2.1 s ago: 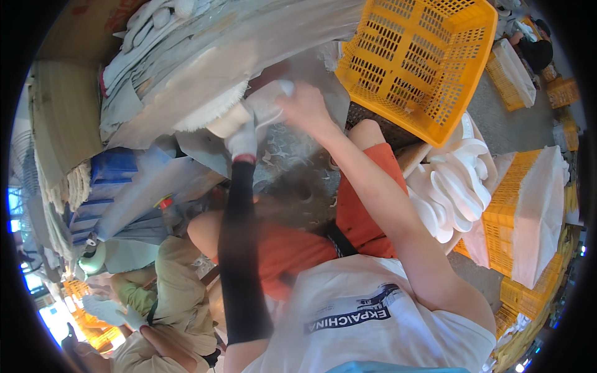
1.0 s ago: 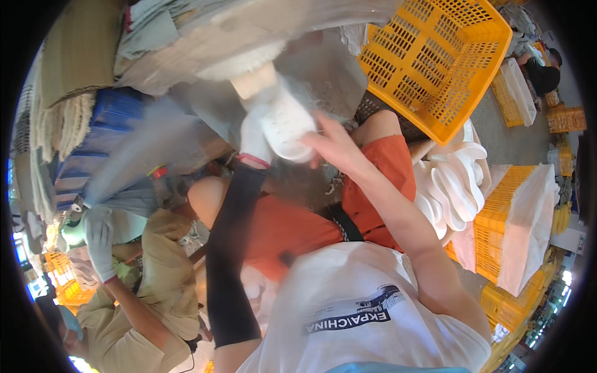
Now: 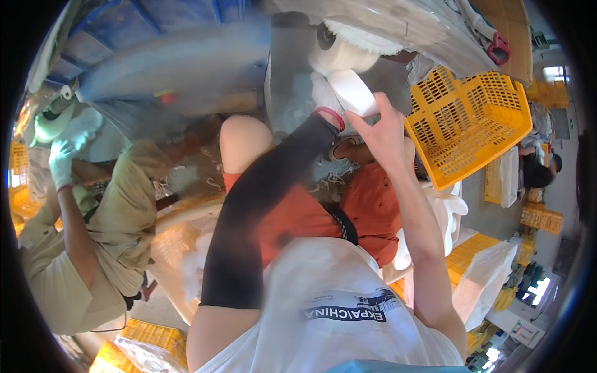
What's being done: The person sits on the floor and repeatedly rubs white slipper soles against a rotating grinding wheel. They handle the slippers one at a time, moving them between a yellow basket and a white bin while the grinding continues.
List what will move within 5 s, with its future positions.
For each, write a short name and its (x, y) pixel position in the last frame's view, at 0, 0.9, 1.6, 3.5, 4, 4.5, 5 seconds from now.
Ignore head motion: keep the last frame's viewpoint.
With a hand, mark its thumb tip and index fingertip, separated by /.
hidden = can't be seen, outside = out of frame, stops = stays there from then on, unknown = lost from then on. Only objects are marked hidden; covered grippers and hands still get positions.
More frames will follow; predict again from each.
white slipper sole: (353, 92) (336, 87) (344, 128) (343, 122) (444, 207) (437, 208) (424, 204)
left hand: (322, 88)/(348, 89) (324, 71)/(340, 73) (331, 87)/(332, 86) (353, 93)/(366, 96) (412, 151)/(406, 154) (395, 137)/(390, 142) (428, 146)/(429, 153)
right hand: (351, 131)/(370, 119) (334, 109)/(349, 102) (348, 162)/(361, 147) (371, 179)/(386, 150) (452, 238)/(461, 221) (442, 241)/(448, 231) (475, 215)/(485, 206)

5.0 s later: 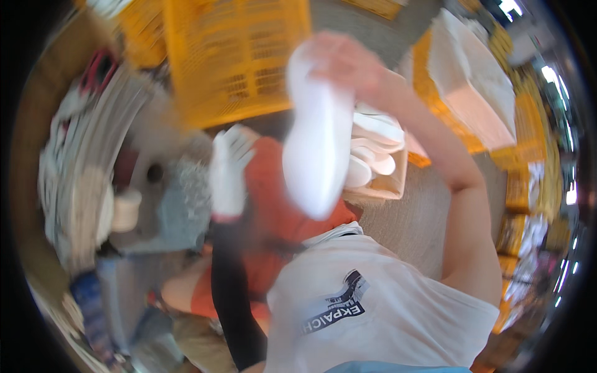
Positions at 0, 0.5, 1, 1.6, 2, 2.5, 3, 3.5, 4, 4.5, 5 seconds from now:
white slipper sole: (317, 131) (187, 203) (207, 206) (178, 205) (209, 166) (362, 126) (356, 106) (356, 106) hidden hidden hidden
cloth-lined crate of white soles: (373, 154) (373, 154) (373, 154) (373, 154) (373, 154) (373, 154) (361, 115) (352, 73) (352, 25) stops
empty yellow plastic basket: (238, 58) (238, 58) (238, 58) (238, 58) (238, 58) (238, 58) (238, 58) (238, 58) (238, 58) (241, 20) outside
left hand: (216, 143)/(236, 132) (146, 208)/(144, 192) (155, 210)/(159, 192) (148, 211)/(155, 193) (181, 187)/(187, 162) (266, 141)/(274, 137) (209, 161)/(221, 157) (185, 192)/(195, 192) (183, 219)/(191, 220) (195, 214)/(201, 211) (212, 213)/(222, 211)
right hand: (331, 92)/(316, 80) (176, 232)/(167, 215) (217, 240)/(208, 221) (179, 226)/(177, 210) (253, 203)/(237, 160) (354, 131)/(346, 122) (366, 174)/(365, 174) (360, 114)/(355, 114) (360, 75)/(361, 72) (253, 87)/(256, 86) outside

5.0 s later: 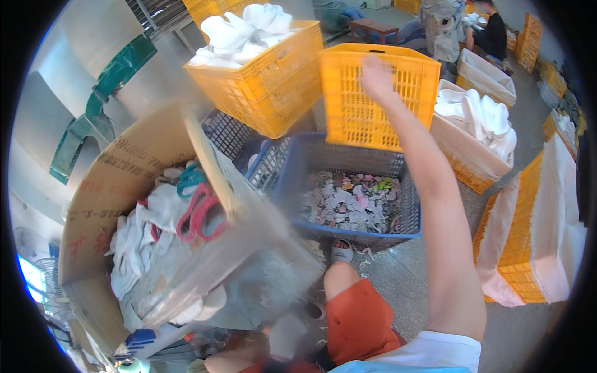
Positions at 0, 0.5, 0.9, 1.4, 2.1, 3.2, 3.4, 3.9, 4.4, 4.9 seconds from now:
empty yellow plastic basket: (378, 96) (423, 74) stops
yellow basket of white soles: (259, 73) (259, 76) (278, 92) (330, 114) (373, 141) (377, 158) stops
yellow crate with white cloth liner: (541, 224) (541, 224) (541, 224) (541, 224) (541, 224) (557, 237) (551, 250) (497, 252) (488, 228) (484, 234)
left hand: (286, 321)/(296, 322) (286, 317)/(295, 317) (312, 207)/(328, 199) (362, 190)/(341, 184) (332, 204)/(329, 200) (318, 286)/(335, 278) (363, 306)/(371, 290) (428, 281)/(432, 277) (404, 274)/(403, 268) (365, 284)/(341, 265)
right hand: (358, 76)/(361, 65) (245, 78)/(250, 73) (283, 126)/(292, 121) (409, 113)/(412, 107) (433, 208)/(440, 198) (557, 231)/(562, 233) (549, 244)/(552, 251) (414, 301)/(417, 299) (419, 263)/(419, 262) (421, 257)/(423, 258)

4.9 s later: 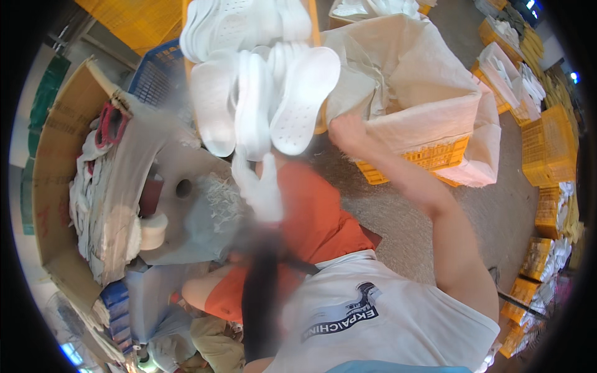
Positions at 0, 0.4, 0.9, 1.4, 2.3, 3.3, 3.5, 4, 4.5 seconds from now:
yellow crate with white cloth liner: (401, 98) (395, 122) (380, 148) stops
stack of white slipper soles: (303, 98) (316, 88) (300, 99) (278, 37) (216, 12) (205, 60) stops
white slipper sole: hidden hidden (257, 95) (240, 66) (199, 73) (231, 222) (214, 201) (188, 202) (192, 195)
left hand: (268, 156)/(240, 146) (314, 124)/(289, 97) (286, 113)/(276, 95) (225, 88)/(225, 69) (180, 94)/(193, 64) (205, 232)/(212, 213) (205, 210)/(203, 199) (194, 212)/(180, 210) (175, 197)/(179, 188)
right hand: (335, 130)/(339, 131) (334, 163)/(337, 164) (323, 136)/(325, 126) (295, 51)/(280, 49) (245, 30)/(252, 12) (257, 238)/(245, 215) (228, 220)/(221, 189) (178, 197)/(183, 182) (205, 208)/(195, 185)

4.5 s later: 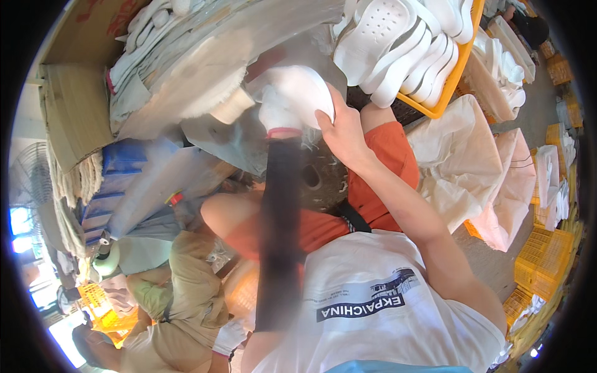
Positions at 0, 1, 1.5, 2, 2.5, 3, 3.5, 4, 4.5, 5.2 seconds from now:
white slipper sole: (294, 93) (268, 125) (306, 129) (300, 101) (299, 137) (286, 92) (245, 126) (267, 136) (257, 119) (280, 116)
left hand: (270, 85)/(279, 78) (265, 126)/(261, 122) (292, 117)/(302, 109) (284, 115)/(302, 104) (282, 124)/(296, 118) (263, 83)/(287, 75) (233, 108)/(256, 101) (251, 117)/(269, 100) (245, 114)/(254, 103) (257, 109)/(277, 97)
right hand: (321, 113)/(324, 83) (277, 91)/(278, 83) (328, 153)/(323, 121) (325, 110)/(323, 85) (329, 177)/(328, 158) (298, 122)/(311, 109) (265, 148)/(268, 134) (269, 149)/(269, 127) (253, 128)/(267, 113) (285, 132)/(288, 112)

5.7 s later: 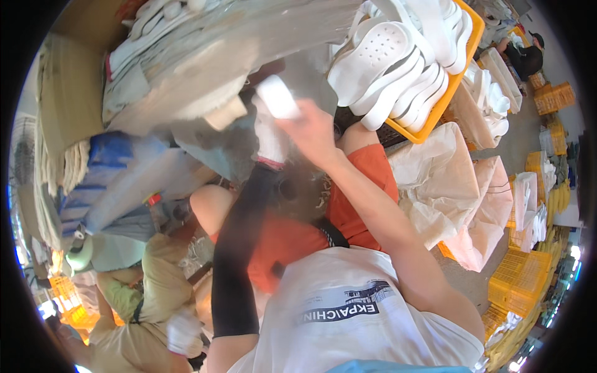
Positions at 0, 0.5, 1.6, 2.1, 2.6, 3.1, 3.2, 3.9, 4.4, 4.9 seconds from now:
white slipper sole: (279, 98) (263, 121) (306, 134) (268, 145) (394, 181) (416, 194) stops
white slipper sole: (394, 93) (394, 93) (394, 93) (394, 93) (394, 93) (419, 120) (385, 140) (261, 104) (290, 107) (273, 101)
left hand: (262, 109)/(277, 98) (237, 134)/(251, 122) (241, 109)/(249, 101) (231, 126)/(238, 116) (371, 148)/(368, 137) (389, 112)/(388, 104) (367, 125)/(367, 113) (253, 116)/(244, 111) (266, 93)/(277, 88) (254, 113)/(249, 103)
right hand: (284, 126)/(291, 112) (253, 149)/(260, 134) (249, 140)/(252, 125) (265, 160)/(266, 142) (400, 93)/(417, 86) (424, 135)/(407, 128) (404, 149)/(390, 143) (274, 101)/(281, 95) (316, 130)/(322, 100) (292, 110)/(287, 93)

